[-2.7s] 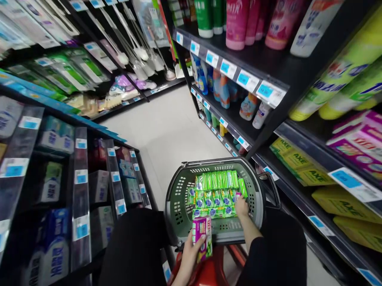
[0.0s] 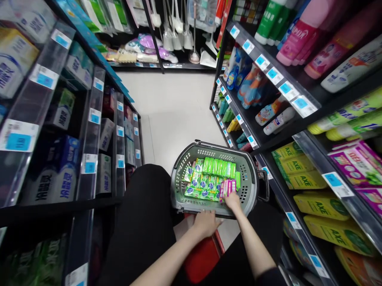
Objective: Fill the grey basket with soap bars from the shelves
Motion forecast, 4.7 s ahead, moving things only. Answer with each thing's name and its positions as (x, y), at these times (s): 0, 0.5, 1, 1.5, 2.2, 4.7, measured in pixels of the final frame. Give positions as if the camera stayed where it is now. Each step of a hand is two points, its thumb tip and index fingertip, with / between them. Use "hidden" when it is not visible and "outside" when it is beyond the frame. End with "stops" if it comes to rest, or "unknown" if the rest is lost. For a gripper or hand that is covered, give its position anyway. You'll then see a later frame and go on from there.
left hand: (221, 218)/(214, 213) (220, 227)/(215, 217) (221, 229)/(216, 218) (219, 229)/(216, 217) (215, 225)/(215, 216) (220, 233)/(215, 218)
right hand: (224, 194)/(228, 193) (226, 194)/(230, 193) (227, 192)/(231, 193) (226, 189)/(237, 189) (226, 181)/(238, 181) (222, 186)/(228, 184)

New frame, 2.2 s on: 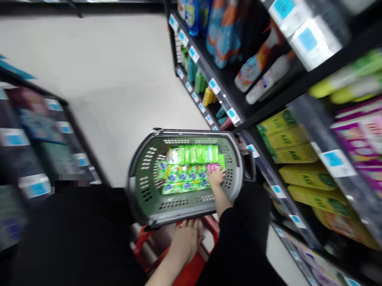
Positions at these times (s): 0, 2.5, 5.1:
left hand: (197, 235)/(197, 219) (204, 243)/(198, 223) unknown
right hand: (207, 171)/(221, 167) (203, 178)/(210, 173) outside

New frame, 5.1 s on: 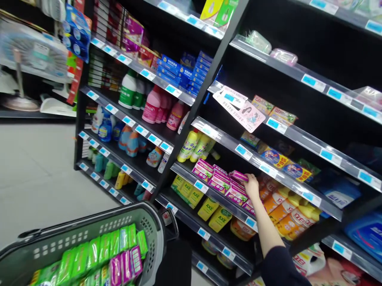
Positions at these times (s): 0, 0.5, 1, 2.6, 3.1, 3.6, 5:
pink soap bar pack: (240, 177) (247, 269) (204, 253) hidden (115, 278) (107, 283) (107, 283)
right hand: (243, 182)/(244, 175) (253, 249)/(243, 239) (202, 236)/(187, 245) outside outside outside (221, 185)/(225, 180)

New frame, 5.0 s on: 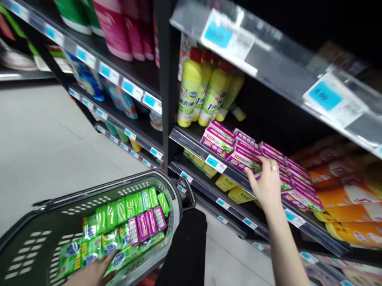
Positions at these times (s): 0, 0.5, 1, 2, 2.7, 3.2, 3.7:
pink soap bar pack: (269, 169) (261, 167) hidden outside (98, 258) (112, 248) (126, 238)

